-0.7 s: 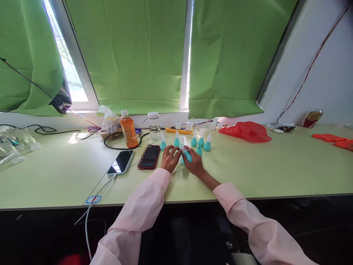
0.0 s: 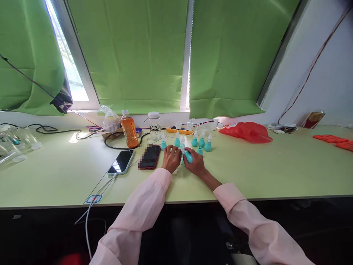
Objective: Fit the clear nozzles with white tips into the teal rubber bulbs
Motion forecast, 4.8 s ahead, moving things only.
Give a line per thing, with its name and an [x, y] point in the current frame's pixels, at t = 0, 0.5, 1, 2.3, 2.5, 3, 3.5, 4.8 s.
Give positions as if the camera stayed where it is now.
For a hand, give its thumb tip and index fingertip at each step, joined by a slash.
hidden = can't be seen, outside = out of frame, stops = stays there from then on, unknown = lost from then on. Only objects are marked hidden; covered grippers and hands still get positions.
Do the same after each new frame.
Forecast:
teal rubber bulb: [189, 157] [197, 151] [193, 154] [190, 157] [187, 163] [186, 164] stops
clear nozzle with white tip: [183, 150] [193, 144] [187, 147] [183, 151] [181, 159] [179, 160] [176, 156] [177, 160]
left hand: [180, 152]/[181, 153] [177, 149]/[178, 151] [174, 156]/[175, 158] [176, 157]/[177, 156] [178, 153]/[177, 157] [183, 153]/[175, 161] stops
right hand: [185, 155]/[184, 149] [191, 149]/[193, 144] [189, 151]/[190, 146] [186, 156]/[186, 152] [182, 164]/[182, 157] [180, 167]/[181, 157] [180, 163]/[181, 159] [178, 163]/[180, 163]

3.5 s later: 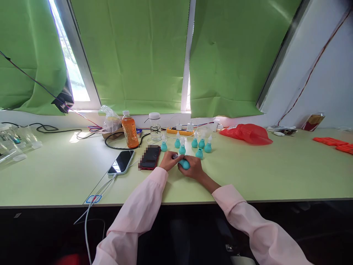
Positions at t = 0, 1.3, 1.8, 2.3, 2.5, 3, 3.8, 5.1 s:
teal rubber bulb: [185, 164] [184, 164] [184, 165] [185, 165] [184, 164] [187, 161] [193, 151] hidden
right hand: [180, 164]/[181, 160] [178, 165]/[180, 164] [178, 165]/[180, 165] [179, 165]/[180, 164] [180, 164]/[180, 162] [183, 159]/[179, 155] [195, 147]/[194, 146] [181, 160]/[186, 147]

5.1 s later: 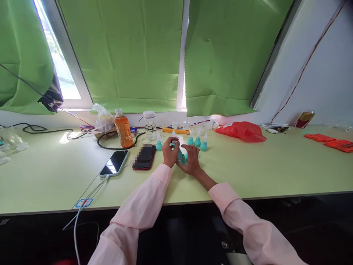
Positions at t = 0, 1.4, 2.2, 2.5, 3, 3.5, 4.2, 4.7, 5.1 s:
teal rubber bulb: [180, 154] [182, 161] [183, 158] [185, 157] [187, 153] [185, 153] [185, 154] [183, 157] [181, 159]
clear nozzle with white tip: hidden [173, 154] [176, 153] [178, 151] [182, 145] [180, 147] [180, 147] [175, 151] hidden
right hand: [176, 160]/[181, 146] [177, 160]/[177, 155] [179, 157]/[179, 151] [180, 155]/[181, 150] [183, 151]/[185, 146] [182, 152]/[183, 147] [181, 152]/[183, 147] [177, 156]/[179, 151] [176, 158]/[177, 155]

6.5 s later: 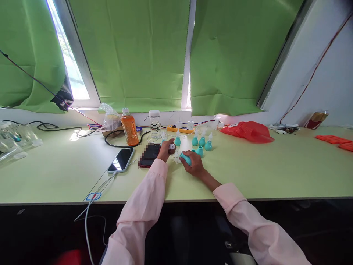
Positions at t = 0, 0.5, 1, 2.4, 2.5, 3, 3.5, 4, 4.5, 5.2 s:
teal rubber bulb: [186, 159] [188, 156] [201, 147] [207, 148] [206, 147] [207, 146] [208, 157] stops
teal rubber bulb: [178, 142] [178, 142] [178, 142] [180, 139] [180, 139] [184, 138] [187, 142] [188, 158] [187, 157] [188, 155]
clear nozzle with white tip: [178, 135] [178, 135] [178, 135] [178, 135] [185, 133] [192, 134] [187, 131] [183, 148] [183, 148] [185, 146]
left hand: [174, 138]/[172, 148] [179, 154]/[177, 151] [180, 154]/[178, 149] [182, 139]/[181, 137] [182, 140]/[180, 135] [185, 137]/[184, 134] [192, 147]/[189, 145] [181, 138]/[175, 150] [177, 138]/[173, 148] [178, 147]/[179, 145]
right hand: [181, 159]/[182, 155] [183, 156]/[184, 151] [198, 144]/[202, 141] [205, 146]/[205, 144] [205, 146]/[204, 144] [204, 144]/[205, 143] [185, 155]/[187, 143] [186, 161]/[183, 155] [186, 160]/[183, 154] [186, 158]/[182, 151]

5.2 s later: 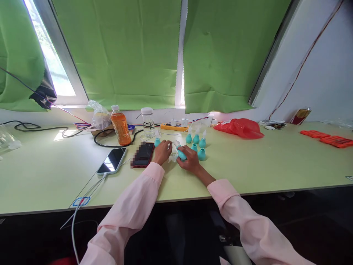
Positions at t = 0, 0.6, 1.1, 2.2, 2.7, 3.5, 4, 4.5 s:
teal rubber bulb: [181, 154] [183, 147] [182, 148] [183, 148] [184, 148] [186, 146] [186, 148] [182, 153]
teal rubber bulb: [181, 158] [181, 158] hidden hidden hidden [181, 160] [178, 166] [178, 166]
left hand: [172, 145]/[173, 144] [177, 144]/[179, 139] [177, 144]/[180, 145] [175, 144]/[177, 144] [179, 145]/[181, 145] [171, 140]/[173, 141] [170, 150]/[174, 148] [173, 146]/[174, 142]
right hand: [180, 157]/[176, 149] [185, 153]/[176, 149] [185, 153]/[177, 152] [186, 153]/[178, 153] [186, 153]/[178, 152] [188, 153]/[180, 149] [186, 151]/[181, 144] [180, 153]/[179, 150]

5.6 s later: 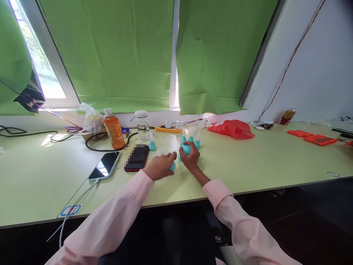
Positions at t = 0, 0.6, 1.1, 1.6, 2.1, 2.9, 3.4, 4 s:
teal rubber bulb: [186, 148] [186, 148] [176, 157] stops
teal rubber bulb: [173, 166] [175, 146] stops
clear nozzle with white tip: [180, 141] [179, 143] [170, 154] hidden hidden [167, 151] [164, 162] hidden
left hand: [172, 171]/[175, 160] [175, 148]/[179, 143] [172, 146]/[171, 153] [171, 149]/[169, 157] [171, 148]/[169, 159] [170, 142]/[163, 152] [168, 173]/[164, 167] [172, 167]/[169, 156]
right hand: [183, 147]/[184, 144] [183, 148]/[183, 145] [173, 158]/[171, 153] [170, 159]/[171, 157] [168, 158]/[171, 158] [170, 156]/[172, 154] [173, 155]/[174, 152] [172, 156]/[174, 152]

